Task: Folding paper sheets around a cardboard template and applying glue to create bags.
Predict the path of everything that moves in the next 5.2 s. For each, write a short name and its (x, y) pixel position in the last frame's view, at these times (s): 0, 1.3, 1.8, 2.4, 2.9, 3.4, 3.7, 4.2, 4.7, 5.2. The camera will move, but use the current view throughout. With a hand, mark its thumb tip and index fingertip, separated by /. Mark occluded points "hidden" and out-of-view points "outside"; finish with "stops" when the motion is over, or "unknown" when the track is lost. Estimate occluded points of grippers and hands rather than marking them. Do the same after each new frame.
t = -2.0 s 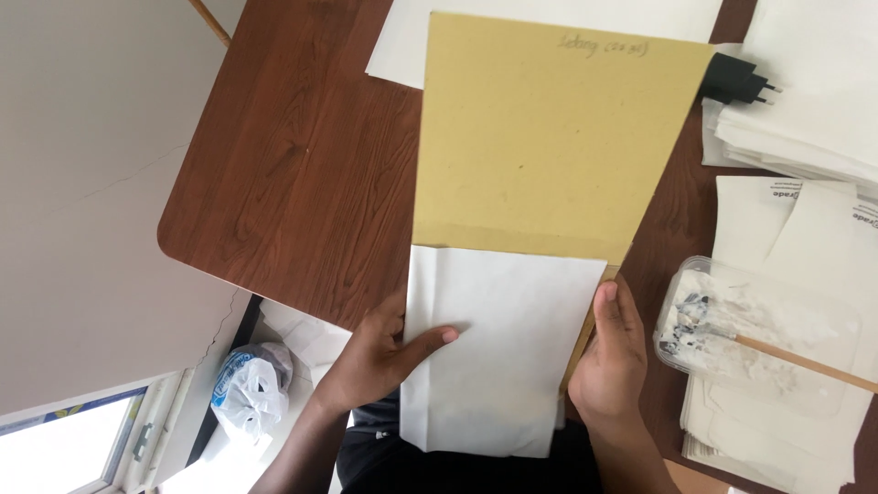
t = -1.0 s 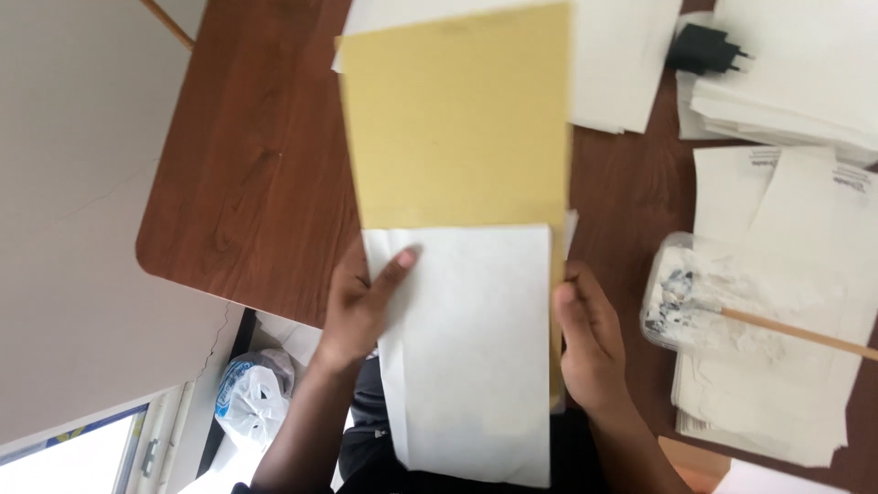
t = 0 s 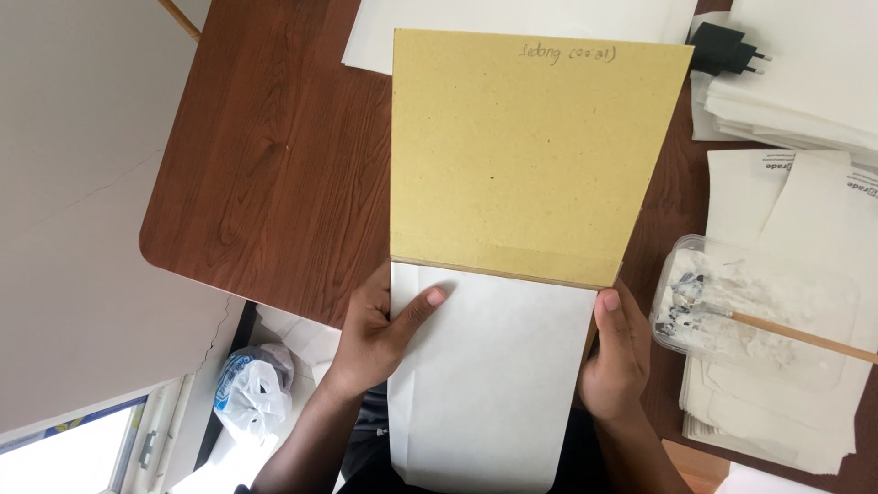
yellow cardboard template: (521, 165) (496, 164) (493, 159) (498, 147) (472, 139) (488, 137) (486, 138) (493, 141) (498, 155) (532, 137)
folded white paper sheet: (486, 380) (479, 380) (480, 368) (467, 362) (465, 340) (469, 329) (462, 327) (463, 324) stops
left hand: (439, 290)/(441, 274) (435, 278)/(432, 242) (442, 256)/(425, 269) (453, 234)/(445, 237) (442, 228)/(431, 231) (459, 211)/(452, 213) (451, 216)/(451, 212) (461, 220)/(457, 212) (455, 227)/(409, 219) (448, 231)/(431, 204)
right hand: (609, 295)/(571, 306) (551, 304)/(554, 329) (567, 280)/(545, 304) (545, 284)/(567, 296) (524, 309)/(541, 292) (584, 275)/(586, 256) (579, 268)/(580, 250) (582, 261)/(573, 263) (558, 277)/(573, 269) (464, 341)/(447, 300)

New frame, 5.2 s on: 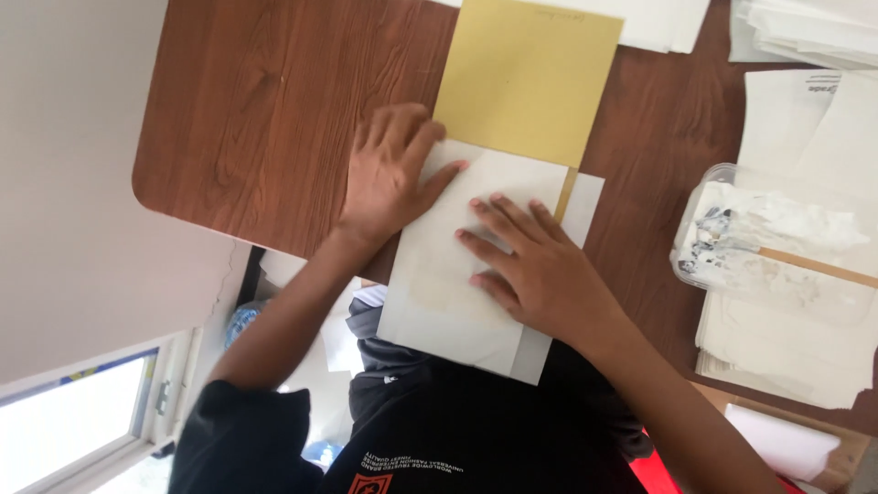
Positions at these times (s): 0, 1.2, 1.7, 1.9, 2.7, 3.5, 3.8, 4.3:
folded white paper sheet: (477, 258) (508, 209) (507, 211) (505, 214) (513, 226) (500, 230) (493, 235) (483, 237)
left hand: (458, 165)/(441, 135) (446, 205)/(471, 128) (442, 208)/(469, 128) (442, 205)/(470, 128) (490, 199)/(475, 135) (531, 214)/(560, 134) (527, 213)/(556, 141) (516, 215)/(552, 155)
right hand: (476, 277)/(458, 236) (448, 280)/(434, 217) (455, 328)/(422, 259) (451, 356)/(416, 279) (560, 257)/(560, 217) (576, 290)/(619, 258) (589, 276)/(596, 252) (577, 242)/(613, 229)

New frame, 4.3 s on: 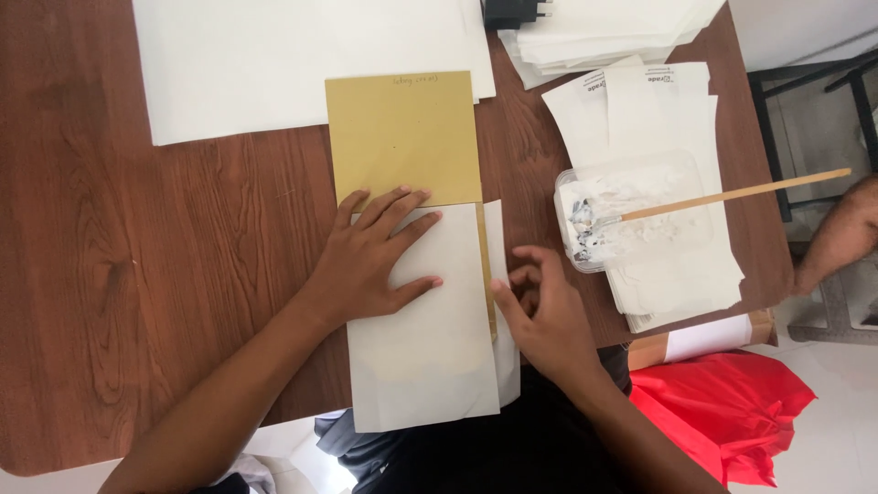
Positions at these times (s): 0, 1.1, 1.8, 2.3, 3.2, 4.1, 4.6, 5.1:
folded white paper sheet: (418, 316) (427, 311) (429, 304) stops
left hand: (437, 282)/(440, 219) (452, 273)/(448, 210) (454, 262)/(453, 194) (453, 256)/(454, 226) (477, 300)/(468, 221) (467, 292)/(462, 222) (461, 268)/(451, 204) (468, 264)/(462, 186)
right hand: (498, 281)/(518, 254) (492, 235)/(492, 262) (465, 257)/(475, 254) (525, 367)/(541, 365) (510, 351)/(503, 327) (492, 280)/(483, 246) (477, 283)/(460, 238) (488, 291)/(465, 255)

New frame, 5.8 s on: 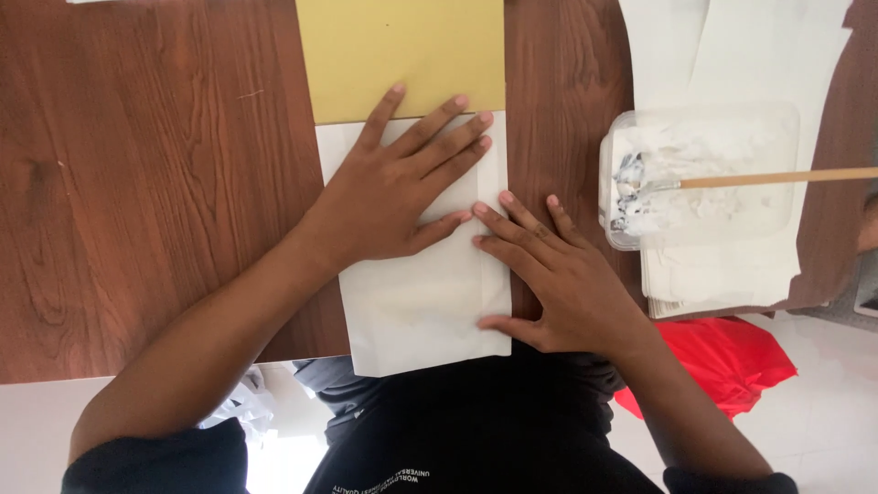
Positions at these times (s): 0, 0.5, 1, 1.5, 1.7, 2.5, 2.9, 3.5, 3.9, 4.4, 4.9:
wooden-handled glue brush: (796, 176) (796, 176) (796, 176) (796, 176) (796, 176) (796, 176) (796, 176) (796, 176) (796, 176) (796, 176) outside
left hand: (474, 212)/(486, 143) (476, 204)/(485, 132) (473, 200)/(476, 135) (471, 200)/(469, 140) (470, 199)/(449, 147) (464, 238)/(461, 119) (464, 232)/(467, 119) (456, 189)/(465, 120) (460, 207)/(469, 118) (466, 198)/(478, 120) (470, 178)/(468, 128)
right hand: (475, 323)/(474, 240) (494, 366)/(469, 259) (499, 346)/(499, 322) (501, 348)/(505, 339) (496, 346)/(506, 330) (547, 333)/(513, 303) (536, 325)/(526, 296) (463, 315)/(432, 273) (498, 355)/(467, 293) outside/(870, 189) outside

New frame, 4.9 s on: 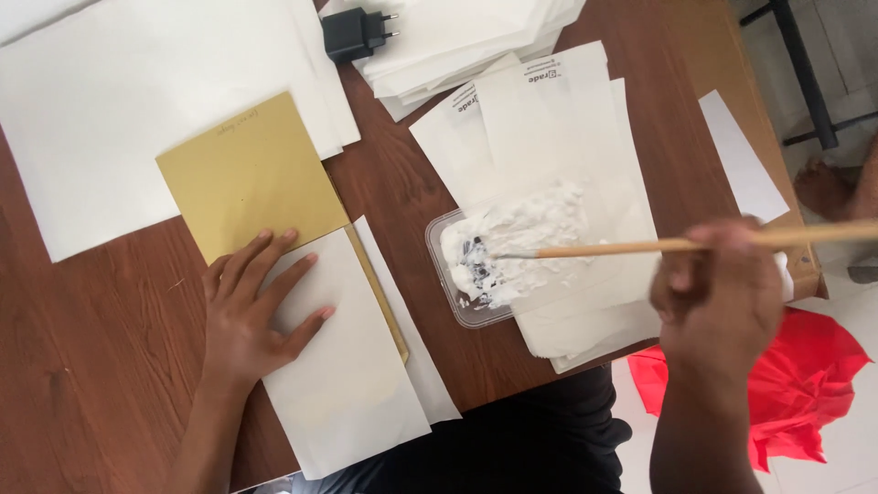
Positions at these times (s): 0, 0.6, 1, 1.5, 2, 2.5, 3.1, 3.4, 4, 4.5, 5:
wooden-handled glue brush: (713, 242) (492, 349) (475, 329) (486, 332) (487, 341) (487, 346) (488, 346) (480, 322) (476, 326) (487, 326) (484, 350)
left hand: (330, 298)/(312, 263) (308, 312)/(292, 265) (317, 342)/(283, 266) (320, 346)/(283, 266) (327, 348)/(283, 262) (333, 350)/(286, 257) (348, 363)/(284, 251) (358, 377)/(284, 249) (360, 377)/(285, 246) (354, 346)/(290, 248) (367, 371)/(282, 244)
right hand: (738, 225)/(694, 243) (462, 388)/(457, 360) (430, 364)/(432, 343) (446, 375)/(456, 348) (453, 390)/(453, 359) (433, 375)/(432, 349) (429, 385)/(438, 352) (408, 345)/(417, 319) (406, 347)/(410, 322) (428, 366)/(435, 333) (429, 387)/(422, 372)

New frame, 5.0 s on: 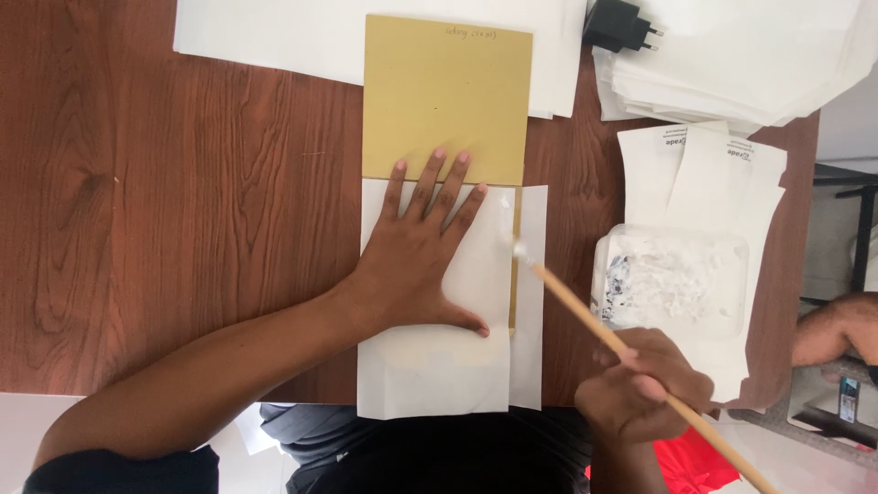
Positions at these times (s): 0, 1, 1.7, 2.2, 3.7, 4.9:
wooden-handled glue brush: (638, 365) (613, 401) (605, 393) (603, 404) (603, 413) (600, 420)
left hand: (488, 338)/(484, 181) (486, 340)/(487, 195) (481, 355)/(491, 206) stops
right hand: (647, 382)/(637, 365) (662, 466)/(630, 423) (623, 420)/(600, 393) (633, 446)/(606, 414) (613, 440)/(592, 406) (617, 453)/(596, 421)

